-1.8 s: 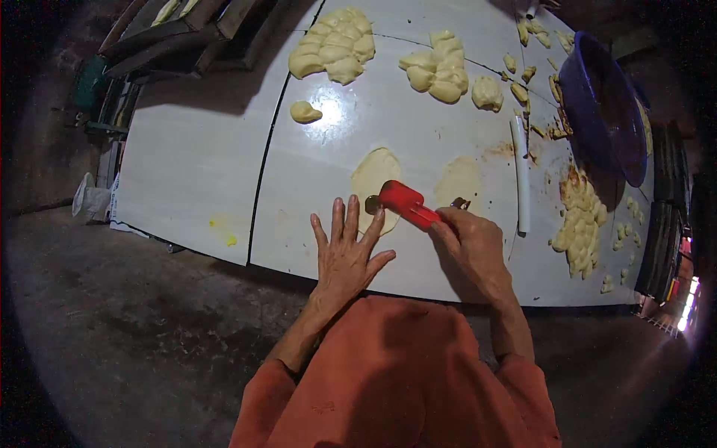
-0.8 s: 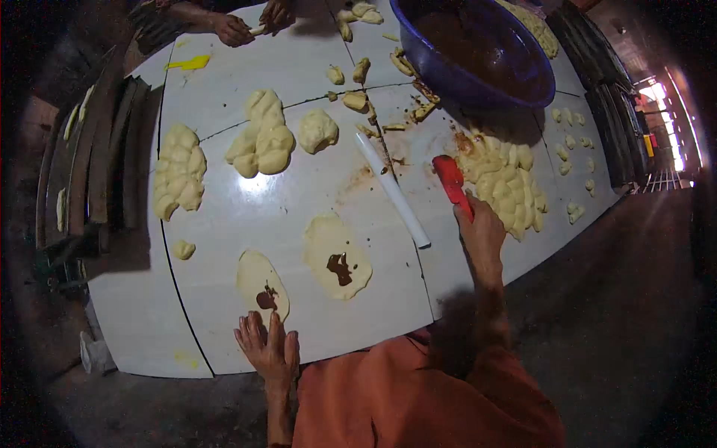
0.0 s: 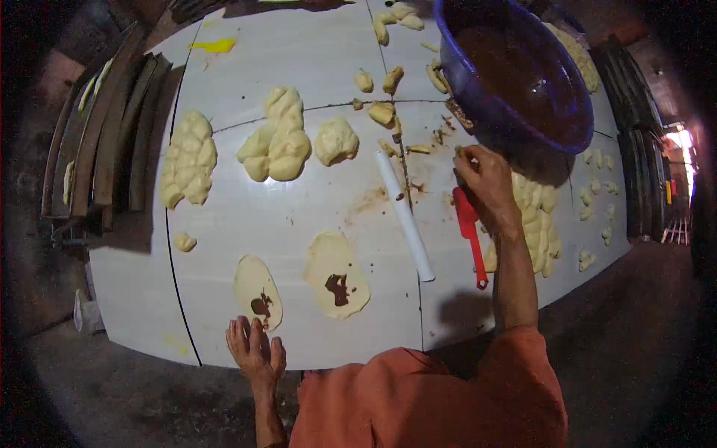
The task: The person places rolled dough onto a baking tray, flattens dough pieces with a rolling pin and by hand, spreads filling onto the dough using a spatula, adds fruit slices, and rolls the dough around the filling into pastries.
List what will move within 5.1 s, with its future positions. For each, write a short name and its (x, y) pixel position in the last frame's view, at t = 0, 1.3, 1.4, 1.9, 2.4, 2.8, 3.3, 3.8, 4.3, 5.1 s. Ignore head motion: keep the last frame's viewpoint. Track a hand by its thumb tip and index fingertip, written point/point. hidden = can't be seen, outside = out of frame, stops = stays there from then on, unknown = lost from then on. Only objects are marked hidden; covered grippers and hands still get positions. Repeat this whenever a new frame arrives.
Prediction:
red spatula: (470, 231) (402, 233) (413, 231) (398, 237) (391, 232) (382, 226) (446, 228) (466, 228) stops
thin banana slice: hidden (382, 225) (385, 224) (379, 225) (378, 223) (391, 229) (399, 229) (394, 224) (381, 253) (343, 287)
banana slice: hidden (377, 220) (376, 220) (373, 218) (373, 217) (373, 221) (375, 221) (360, 201) stops
left hand: (272, 337)/(254, 318) (368, 207)/(366, 197) (365, 211)/(365, 200) (364, 215)/(361, 201) (366, 214)/(362, 201) (364, 213)/(359, 202) (358, 219)/(363, 208) (333, 213)/(330, 188) (331, 320)/(327, 306) (341, 316)/(337, 306)
right hand: (455, 161)/(460, 154) (407, 257)/(413, 244) (410, 253)/(417, 239) (400, 259)/(407, 241) (397, 258)/(402, 238) (392, 257)/(398, 235) (445, 239)/(444, 223) (397, 239)/(404, 227) (390, 254)/(392, 243) (362, 295)/(352, 283)

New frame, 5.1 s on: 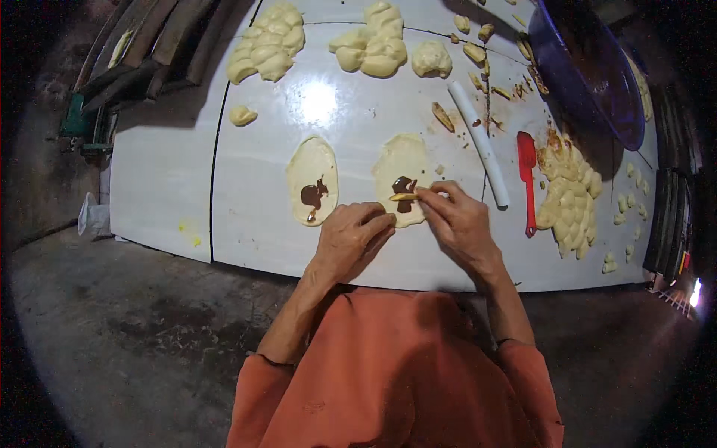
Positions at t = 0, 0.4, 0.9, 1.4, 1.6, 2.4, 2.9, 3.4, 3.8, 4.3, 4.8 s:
wide flattened dough piece: (403, 179) (404, 179) (407, 175) (404, 172) (407, 173) (410, 163) (407, 159) (408, 154) (408, 144) (408, 133) (420, 185)
left hand: (391, 231)/(391, 219) (390, 216)/(387, 207) (391, 200)/(398, 184) (387, 197)/(388, 185) (385, 195)/(391, 180) (393, 185)/(396, 155) (389, 187)/(392, 147) (389, 164)/(394, 151) (393, 158)/(399, 142) (395, 142)/(398, 121) (402, 195)/(410, 174)
right hand: (422, 211)/(416, 194) (425, 210)/(422, 200) (420, 198)/(417, 178) (422, 190)/(424, 178) (425, 198)/(427, 182) (422, 181)/(427, 148) (421, 184)/(422, 155) (425, 171)/(426, 147) (426, 163)/(420, 142) (421, 147)/(418, 124) (438, 193)/(432, 176)

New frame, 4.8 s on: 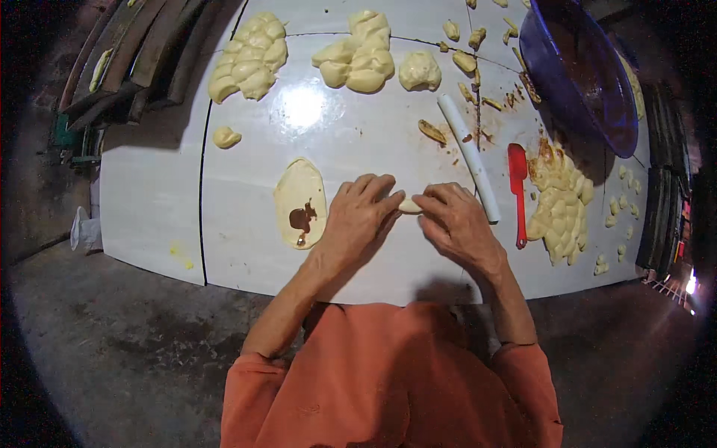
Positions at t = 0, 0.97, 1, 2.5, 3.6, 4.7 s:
oval flattened dough piece: (300, 203) (300, 203) (300, 203) (299, 199) (300, 190) (308, 180)
banana slice: (432, 132) (359, 176) (346, 187) hidden hidden hidden
left hand: (392, 214)/(400, 193) (304, 252)/(299, 242) (303, 252)/(299, 242) (286, 222)/(290, 209) (285, 203)/(288, 188) (295, 200)/(296, 179)
right hand: (428, 211)/(422, 194) (372, 192)/(363, 166) (362, 200)/(352, 175) (328, 226)/(321, 202) (330, 211)/(326, 193) (339, 194)/(334, 171)

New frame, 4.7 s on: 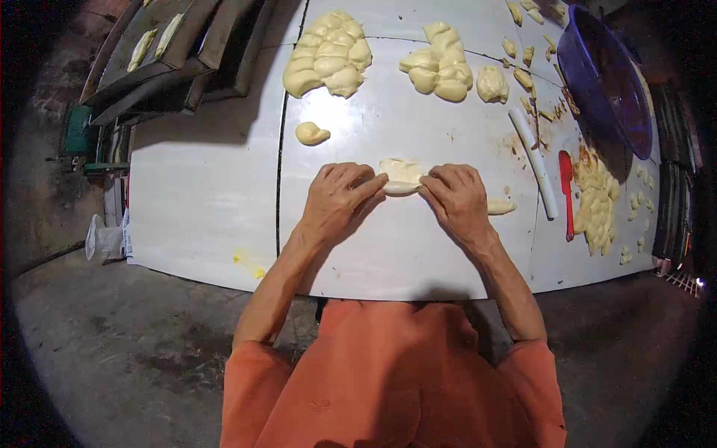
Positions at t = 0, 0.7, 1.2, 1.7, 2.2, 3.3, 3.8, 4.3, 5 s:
wide flattened dough piece: (493, 207) (493, 207) (493, 207) (493, 207) (493, 207) (488, 188) (491, 192) (254, 78) (133, 54)
oval flattened dough piece: (401, 180) (397, 170) (395, 160) (432, 169) (484, 180) (485, 177) (490, 184) (249, 70) (129, 54)
left hand: (380, 201)/(385, 179) (381, 185)/(388, 169) (381, 166)/(382, 143) (405, 174)/(412, 157) (462, 201)/(468, 180) (464, 182)/(468, 167) (459, 182)/(458, 177) (239, 110)/(232, 94) (134, 69)/(128, 67)
right hand: (423, 194)/(420, 172) (416, 188)/(411, 164) (413, 173)/(409, 148) (455, 173)/(448, 161) (497, 199)/(496, 182) (495, 191)/(500, 170) (503, 191)/(506, 181) (320, 48)/(300, 29) (152, 25)/(141, 27)

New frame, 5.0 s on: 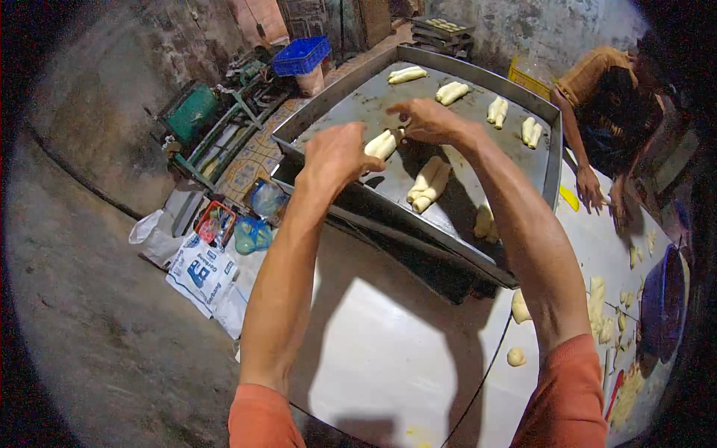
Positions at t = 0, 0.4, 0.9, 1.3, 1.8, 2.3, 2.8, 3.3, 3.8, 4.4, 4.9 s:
lump of pale dough: hidden hidden hidden hidden hidden hidden hidden (582, 330) (578, 351) (554, 399) (526, 408)
left hand: (375, 168)/(359, 152) (371, 163)/(358, 129) (348, 350)/(331, 321) (385, 417)/(369, 393) (381, 441)/(368, 422) (456, 415)/(455, 395) (471, 402)/(470, 383) (550, 375)/(553, 356) (571, 331)/(587, 321) (551, 382)/(558, 364) (529, 410)/(524, 390)
right hand: (407, 127)/(387, 111) (409, 132)/(400, 129) outside/(421, 424) outside/(425, 429) (512, 433)/(543, 406) (524, 421)/(555, 402) (581, 358)/(587, 352) (590, 336)/(588, 329) (586, 351)/(586, 342) (563, 399)/(563, 389) (537, 408)/(540, 402)

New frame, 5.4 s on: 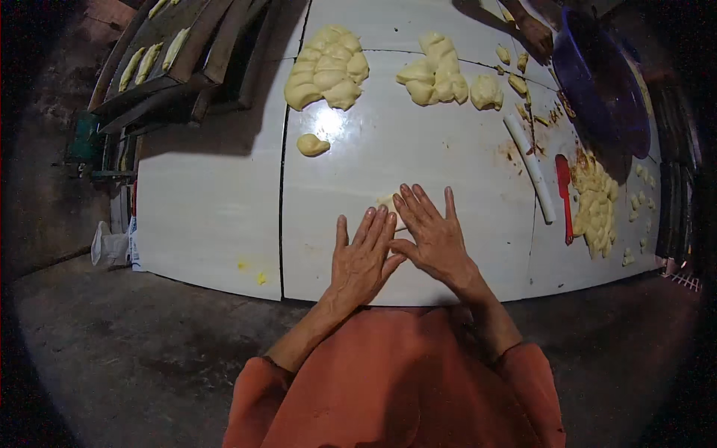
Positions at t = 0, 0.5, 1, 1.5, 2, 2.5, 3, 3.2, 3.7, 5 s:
white rolling pin: (532, 168) (530, 164) (412, 208) (393, 165) (401, 197) (407, 241) (400, 188) (399, 167) (453, 140) (460, 137)
left hand: (401, 254)/(393, 213) (420, 260)/(405, 218) (402, 253)/(380, 217) (370, 149)/(354, 121) (391, 188)/(381, 147) (402, 252)/(382, 217) (372, 170)/(356, 142) (365, 131)/(349, 101) (370, 166)/(358, 134) (403, 277)/(395, 239)
right hand: (388, 244)/(396, 197) (523, 180)/(540, 162) (437, 219)/(433, 190) (408, 137)/(413, 102) (422, 207)/(422, 172) (432, 246)/(428, 218) (418, 166)/(419, 133) (416, 130)/(420, 97) (453, 155)/(456, 133) (468, 154)/(468, 130)

